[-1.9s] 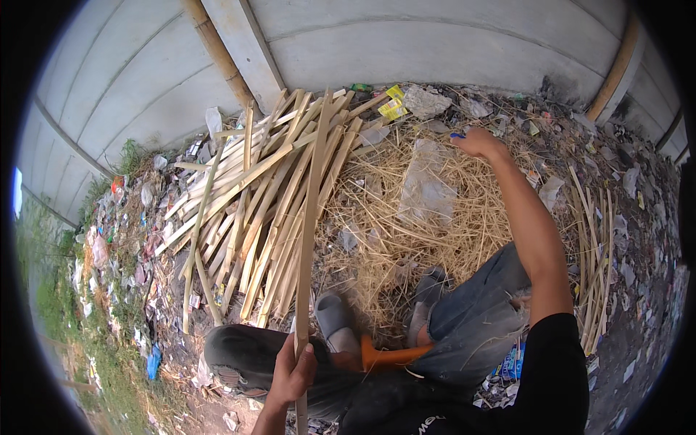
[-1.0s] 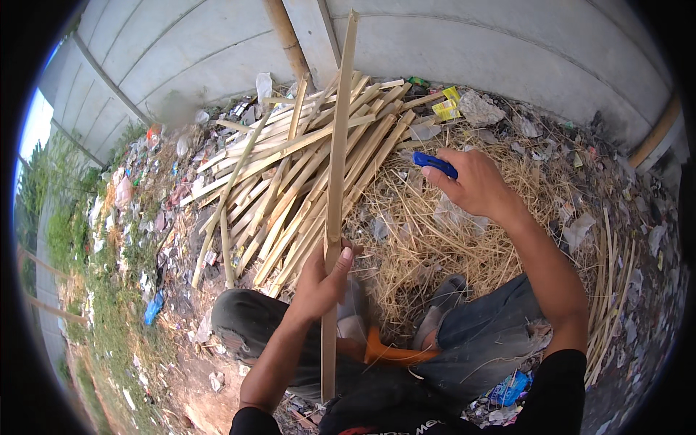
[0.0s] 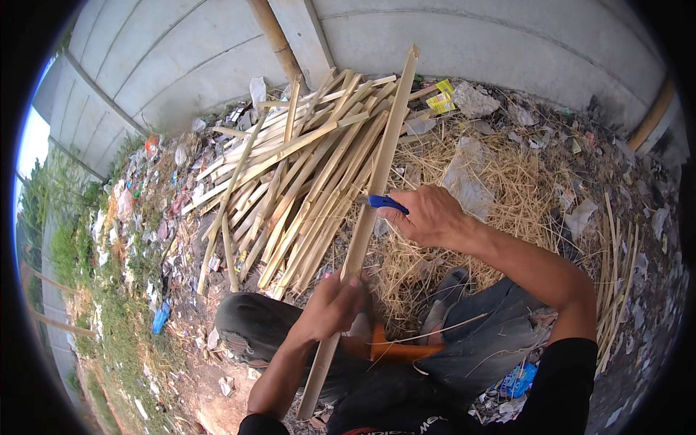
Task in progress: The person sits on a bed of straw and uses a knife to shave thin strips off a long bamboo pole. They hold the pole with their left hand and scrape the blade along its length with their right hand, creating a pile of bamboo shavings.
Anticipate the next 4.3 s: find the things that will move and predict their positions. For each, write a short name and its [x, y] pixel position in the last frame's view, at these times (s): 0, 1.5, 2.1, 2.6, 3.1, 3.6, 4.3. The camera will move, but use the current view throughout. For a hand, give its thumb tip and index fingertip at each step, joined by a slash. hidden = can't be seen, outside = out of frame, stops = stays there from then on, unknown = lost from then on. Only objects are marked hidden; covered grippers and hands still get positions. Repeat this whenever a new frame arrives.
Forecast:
long bamboo strip: [362, 234] [403, 258] [397, 245] [358, 225] [355, 230] [360, 235] [405, 248]
blue utility knife: [387, 203] [492, 109] [496, 97] [378, 230] [386, 176] [389, 195] [481, 111]
left hand: [355, 277]/[365, 283] [352, 347]/[362, 347] [343, 326]/[357, 322] [360, 283]/[351, 258] [352, 283]/[346, 258] [347, 302]/[346, 274] [346, 366]/[359, 343]
right hand: [376, 226]/[394, 224] [488, 110]/[497, 119] [490, 96]/[497, 103] [369, 238]/[393, 239] [380, 179]/[406, 188] [380, 202]/[405, 202] [475, 113]/[491, 119]

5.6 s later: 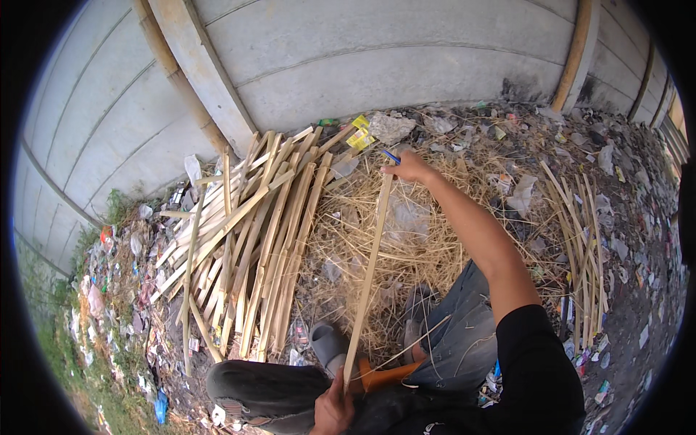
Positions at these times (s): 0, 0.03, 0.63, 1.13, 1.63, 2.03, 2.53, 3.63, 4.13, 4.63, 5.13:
long bamboo strip: [364, 296] [364, 296] [344, 310] [359, 282] [342, 293] [332, 299] [318, 295] [325, 297] [325, 300] [324, 304] [358, 305]
blue utility knife: [393, 158] [393, 157] [432, 143] [413, 130] [379, 152] [342, 186] [331, 247] [367, 161] [335, 222] [332, 238] [354, 165]
left hand: [348, 387]/[343, 366] [347, 389]/[340, 367] [318, 416]/[312, 392] [327, 428]/[313, 401] [354, 381]/[330, 349] [339, 295]/[327, 274] [321, 288]/[312, 271] [328, 304]/[322, 284] [324, 302]/[324, 284] [319, 300]/[334, 291] [338, 311]/[360, 311]
right hand: [379, 169]/[399, 166] [380, 169]/[400, 168] [424, 154]/[437, 155] [397, 118]/[391, 128] [356, 146]/[344, 148] [332, 195]/[341, 171] [338, 243]/[351, 240] [369, 168]/[381, 172] [346, 224]/[352, 221] [348, 221]/[352, 221] [354, 179]/[361, 180]

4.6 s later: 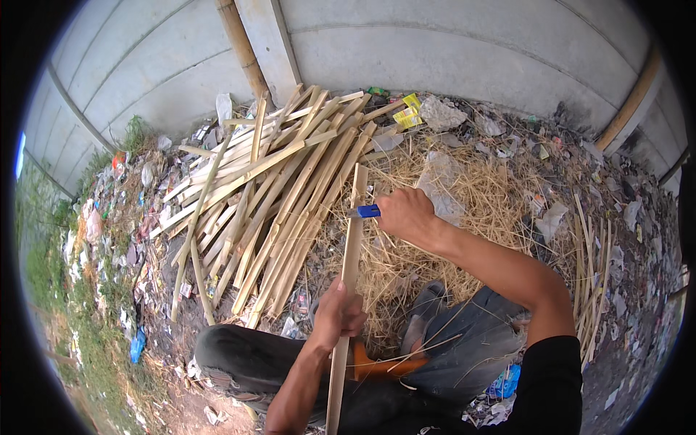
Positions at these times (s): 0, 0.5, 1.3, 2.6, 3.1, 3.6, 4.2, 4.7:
long bamboo strip: [348, 283] [385, 293] [360, 280] [425, 265] [386, 232] [335, 241] [347, 255] [344, 248]
blue utility knife: [369, 211] [412, 141] [423, 159] [495, 123] [430, 145] [352, 278] [360, 233] [352, 267]
left hand: [345, 278]/[361, 271] [363, 295]/[384, 299] [362, 290]/[354, 263] [395, 339]/[401, 298] [383, 310]/[379, 278] [344, 290]/[345, 268] [350, 304]/[356, 280] [349, 308]/[355, 284]
right hand: [390, 198]/[394, 199] [408, 155]/[414, 158] [396, 166]/[407, 163] [481, 101]/[474, 115] [402, 144]/[413, 162] [345, 285]/[367, 272] [349, 250]/[376, 243] [350, 251]/[372, 243]

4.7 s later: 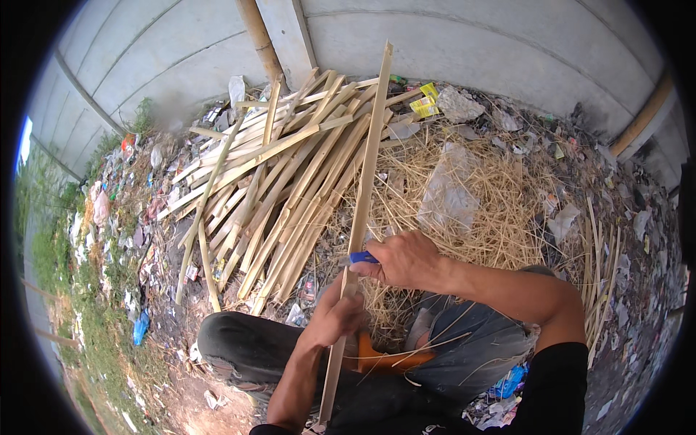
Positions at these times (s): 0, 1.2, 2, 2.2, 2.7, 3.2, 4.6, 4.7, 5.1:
long bamboo strip: [357, 237] [355, 214] [359, 220] [342, 222] [350, 229] [452, 252] [468, 253] [462, 251] [409, 235]
blue utility knife: [364, 258] [377, 234] [407, 185] [369, 255] [361, 270] [545, 119] [554, 111] [543, 113] [450, 146]
left hand: [359, 300]/[366, 275] [359, 286]/[356, 255] [357, 302]/[354, 265] [349, 293]/[348, 258] [356, 296]/[353, 263] [398, 339]/[399, 305] [400, 346]/[419, 319] [399, 343]/[418, 316] [383, 315]/[397, 288]
right hand: [363, 241]/[386, 233] [372, 243]/[394, 234] [388, 195]/[410, 203] [362, 263]/[384, 253] [360, 258]/[380, 249] [538, 106]/[536, 133] [556, 107]/[555, 127] [546, 110]/[546, 131] [452, 139]/[463, 160]

